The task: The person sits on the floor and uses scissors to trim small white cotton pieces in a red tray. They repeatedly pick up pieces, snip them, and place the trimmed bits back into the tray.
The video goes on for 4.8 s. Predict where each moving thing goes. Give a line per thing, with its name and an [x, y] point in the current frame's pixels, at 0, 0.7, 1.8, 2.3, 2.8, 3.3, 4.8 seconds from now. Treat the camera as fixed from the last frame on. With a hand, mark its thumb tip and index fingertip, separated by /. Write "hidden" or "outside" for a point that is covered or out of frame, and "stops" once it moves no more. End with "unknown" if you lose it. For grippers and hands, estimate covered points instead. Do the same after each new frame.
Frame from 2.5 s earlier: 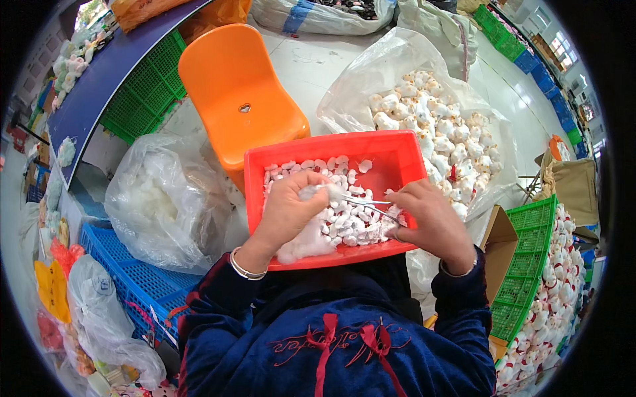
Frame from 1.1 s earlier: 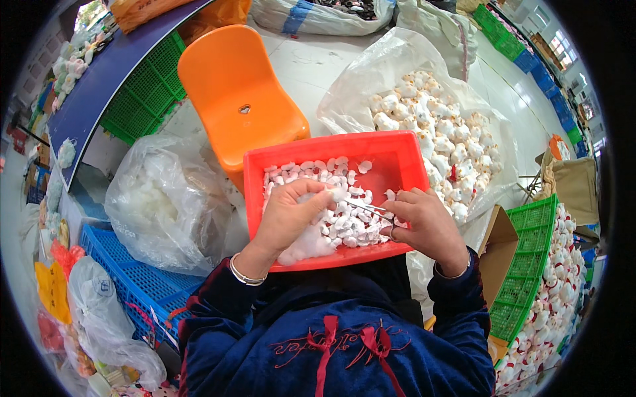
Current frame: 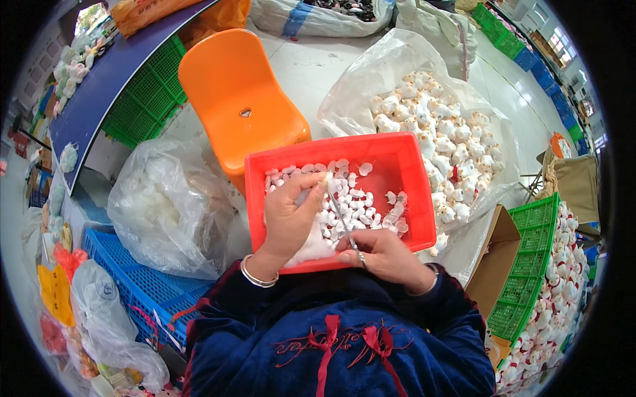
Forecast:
metal scissors-style forceps: [344, 224] [352, 207] [344, 206] [352, 201] [343, 204] [354, 207] [365, 213]
small white fabric piece: [328, 179] [324, 184] [313, 174] [314, 175] [315, 177] [322, 195] [326, 199]
left hand: [323, 189]/[325, 179] [318, 190]/[320, 184] [313, 181]/[318, 174] [315, 183]/[316, 174] [317, 185]/[317, 177] [318, 194]/[323, 185] [325, 204]/[331, 195]
right hand: [344, 254]/[345, 248] [363, 233]/[366, 209] [353, 237]/[360, 222] [358, 235]/[368, 203] [353, 235]/[358, 216] [377, 231]/[376, 208] [387, 237]/[385, 218]

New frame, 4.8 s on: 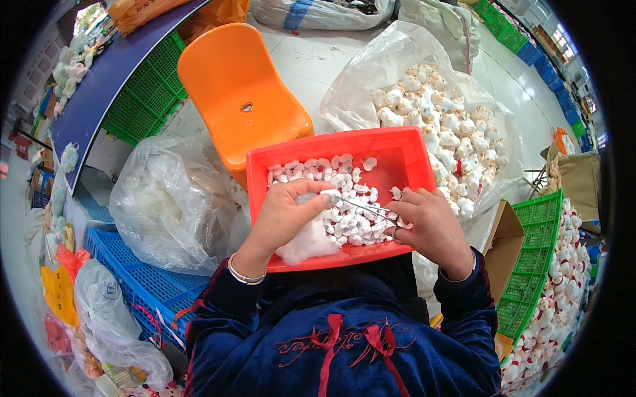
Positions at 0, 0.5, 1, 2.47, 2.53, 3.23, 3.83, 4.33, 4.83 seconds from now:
metal scissors-style forceps: [370, 209] [388, 196] [388, 163] [345, 211] [345, 211] [349, 218] [397, 197] [413, 213] [427, 189]
small white fabric piece: [330, 196] [324, 195] [353, 188] [325, 173] [325, 172] [322, 189] [375, 227] [382, 250] hidden
small wad of cotton stuffing: [306, 198] [301, 195] hidden hidden hidden [302, 193] [319, 237] [334, 276] [339, 252]
left hand: [328, 200]/[335, 191] [327, 196]/[329, 193] [332, 236]/[331, 208] [324, 186]/[330, 180] [327, 187]/[332, 180] [322, 192]/[326, 189] [369, 239]/[376, 226] [377, 257]/[373, 253] [305, 193]/[306, 188]
right hand: [392, 234]/[390, 214] [381, 226]/[386, 209] [358, 189]/[360, 185] [346, 250]/[356, 238] [341, 250]/[350, 239] [355, 248]/[369, 238] [372, 238]/[367, 227] [383, 256]/[382, 253] [416, 219]/[410, 213]

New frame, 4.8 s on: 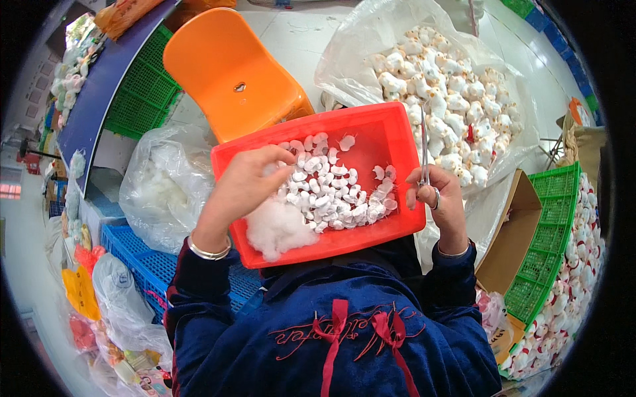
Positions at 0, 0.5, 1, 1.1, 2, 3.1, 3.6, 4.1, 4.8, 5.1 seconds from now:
metal scissors-style forceps: [424, 157] [416, 153] [372, 158] [378, 158] [351, 178] [338, 187] [338, 192] [337, 201] [344, 200] [362, 199]
small white fabric piece: [347, 143] [350, 161] [354, 178] [354, 172] [316, 161] [310, 169] [308, 175] [309, 185] [317, 183] [315, 179]
small wad of cotton stuffing: [327, 228] [333, 205] [337, 185] [332, 179] [296, 169] hidden hidden hidden [294, 181] [267, 168]
left hand: [289, 167]/[291, 162] [342, 147]/[335, 144] [354, 187]/[351, 179] [353, 180]/[353, 175] [314, 160]/[316, 162] [304, 172]/[310, 175] [296, 174]/[300, 175] [298, 186]/[296, 186] [314, 186]/[316, 187] [287, 168]/[287, 167]
right hand: [412, 190]/[408, 184] [403, 184]/[397, 181] [357, 184]/[363, 173] [357, 178]/[361, 170] [376, 200]/[371, 182] [358, 209]/[357, 196] [356, 221]/[359, 201] [355, 233]/[353, 206] [357, 227]/[366, 214] [373, 225]/[389, 213]

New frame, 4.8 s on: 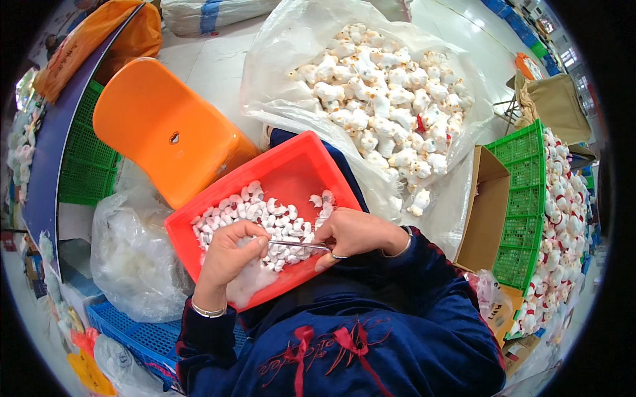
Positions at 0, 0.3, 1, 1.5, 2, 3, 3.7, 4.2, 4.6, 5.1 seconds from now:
metal scissors-style forceps: [300, 244] [319, 238] [312, 223] [318, 224] [300, 231] [306, 236] [303, 235] [312, 242] [314, 243] [316, 248]
small white fabric piece: [266, 242] [265, 237] [261, 225] [261, 222] [260, 220] [268, 225] [268, 230] [273, 238] [275, 243] [276, 252]
small wad of cotton stuffing: [244, 241] [215, 234] hidden hidden hidden hidden [237, 235] [241, 239] [242, 240] [243, 244]
left hand: [266, 242]/[268, 241] [234, 229]/[235, 226] [256, 224]/[258, 239] [260, 219]/[264, 219] [254, 217]/[260, 214] [255, 227]/[264, 223] [259, 231]/[263, 230] [262, 238]/[265, 239] [265, 243]/[267, 243] [265, 251]/[270, 241]
right hand: [320, 269]/[327, 251] [336, 262]/[349, 244] [343, 237]/[347, 223] [347, 237]/[343, 218] [331, 252]/[327, 235] [322, 272]/[322, 245] [322, 268]/[319, 239] [331, 275]/[324, 248] [334, 278]/[322, 249] [337, 276]/[339, 253]

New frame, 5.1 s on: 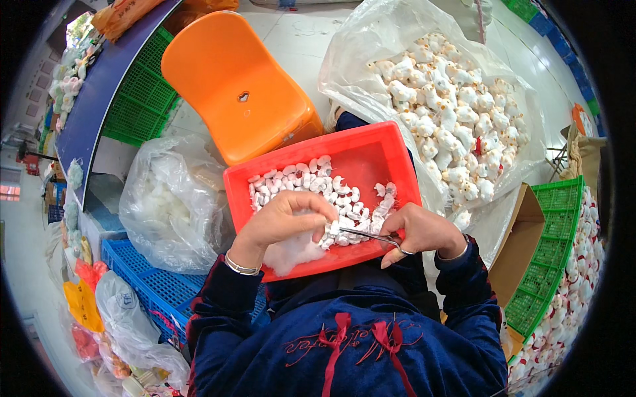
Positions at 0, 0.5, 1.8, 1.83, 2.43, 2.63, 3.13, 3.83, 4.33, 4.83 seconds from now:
metal scissors-style forceps: [370, 235] [369, 232] [390, 223] [391, 224] [391, 232] [388, 225] [392, 216] [395, 213] [398, 221] [403, 220]
small white fabric piece: [334, 228] [334, 220] [354, 211] [354, 212] [354, 224] [351, 216] [360, 188] [360, 204] [367, 195] [365, 190]
small wad of cotton stuffing: [305, 212] [311, 213] [312, 210] [317, 210] [328, 216] [327, 208] [329, 207] [336, 196] [340, 212] [331, 200]
left hand: [326, 224]/[333, 216] [333, 221]/[331, 220] [328, 220]/[330, 196] [336, 220]/[340, 192] [349, 229]/[354, 221] [348, 222]/[349, 218] [344, 207]/[344, 198] [353, 210]/[351, 207] [358, 207]/[353, 204] [347, 198]/[357, 185]
right hand: [383, 267]/[390, 246] [380, 262]/[396, 248] [406, 255]/[420, 240] [405, 255]/[419, 239] [408, 259]/[420, 244] [406, 254]/[417, 238] [396, 251]/[411, 241] [414, 236]/[428, 227] [396, 256]/[412, 255] [406, 256]/[423, 249]

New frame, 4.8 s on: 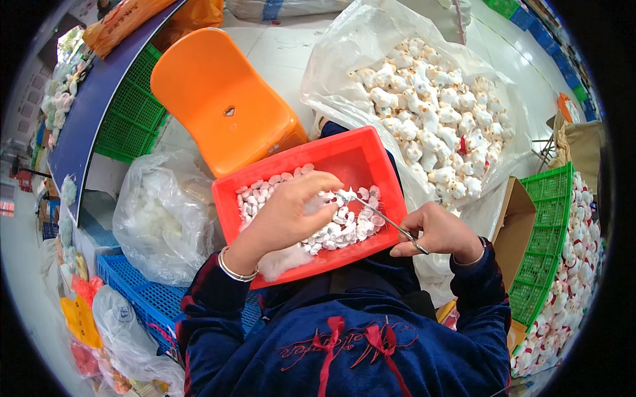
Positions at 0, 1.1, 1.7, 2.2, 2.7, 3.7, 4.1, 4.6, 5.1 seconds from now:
metal scissors-style forceps: [388, 220] [404, 225] [391, 227] [355, 221] [353, 216] [357, 211] [352, 210] [331, 227] [334, 224]
small white fabric piece: [349, 195] [365, 209] [351, 214] [334, 187] [334, 182] [333, 196] [271, 157] [293, 166] [279, 162]
small wad of cotton stuffing: [315, 204] hidden [325, 214] [310, 200] [313, 201] [299, 212] [293, 217] [295, 221] [294, 212]
left hand: [330, 202]/[339, 188] [310, 206]/[318, 203] [345, 222]/[345, 221] [330, 197]/[332, 196] [331, 200]/[335, 195] [326, 199]/[334, 202] [259, 162]/[281, 157] [273, 165]/[295, 162] [268, 164]/[289, 163]
right hand: [393, 255]/[411, 247] [411, 256]/[426, 249] [402, 258]/[416, 245] [360, 263]/[376, 248] [345, 250]/[364, 243] [366, 239]/[374, 221] [365, 247]/[365, 213] [348, 255]/[347, 233] [354, 248]/[351, 213]

